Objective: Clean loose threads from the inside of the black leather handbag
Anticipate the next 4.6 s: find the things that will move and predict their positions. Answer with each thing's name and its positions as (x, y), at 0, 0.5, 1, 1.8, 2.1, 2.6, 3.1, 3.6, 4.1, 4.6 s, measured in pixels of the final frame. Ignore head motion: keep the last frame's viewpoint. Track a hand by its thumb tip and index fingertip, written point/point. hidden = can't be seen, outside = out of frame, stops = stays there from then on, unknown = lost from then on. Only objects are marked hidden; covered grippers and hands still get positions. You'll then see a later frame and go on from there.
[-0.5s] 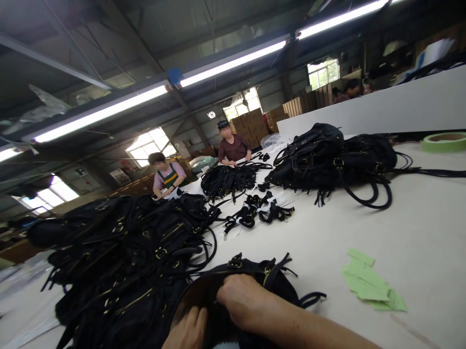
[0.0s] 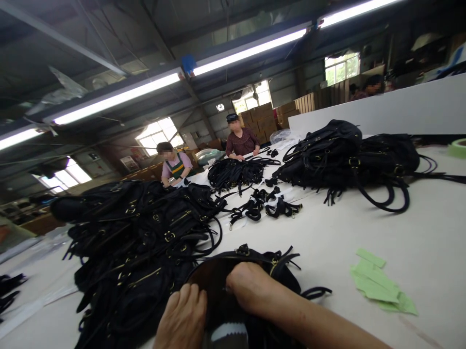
black leather handbag: (248, 301) (250, 323) (251, 320) (250, 321) (251, 320) (252, 320) (252, 320) (252, 322) (248, 319) (249, 311)
left hand: (188, 308)/(201, 304) (200, 309)/(202, 322) (207, 311)/(206, 326) (212, 318)/(213, 328) (213, 319)/(214, 328) (216, 320)/(217, 329) (216, 322)/(220, 326) (211, 318)/(217, 316) (193, 307)/(196, 309) (204, 291)/(201, 286)
right hand: (238, 289)/(235, 293) (228, 294)/(224, 300) (221, 310)/(226, 317) (227, 314)/(228, 323) (227, 315)/(228, 323) (228, 317)/(229, 325) (226, 316)/(225, 324) (224, 317)/(219, 322) (222, 309)/(216, 311) (215, 297)/(208, 293)

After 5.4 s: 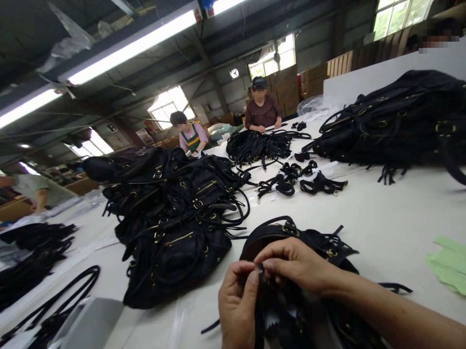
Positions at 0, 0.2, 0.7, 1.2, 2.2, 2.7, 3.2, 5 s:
black leather handbag: (302, 289) (296, 284) (294, 283) (279, 290) hidden hidden (282, 308) (306, 287)
right hand: (264, 268)/(255, 270) (262, 270)/(263, 271) (262, 271)/(259, 275) (262, 273)/(261, 279) unknown

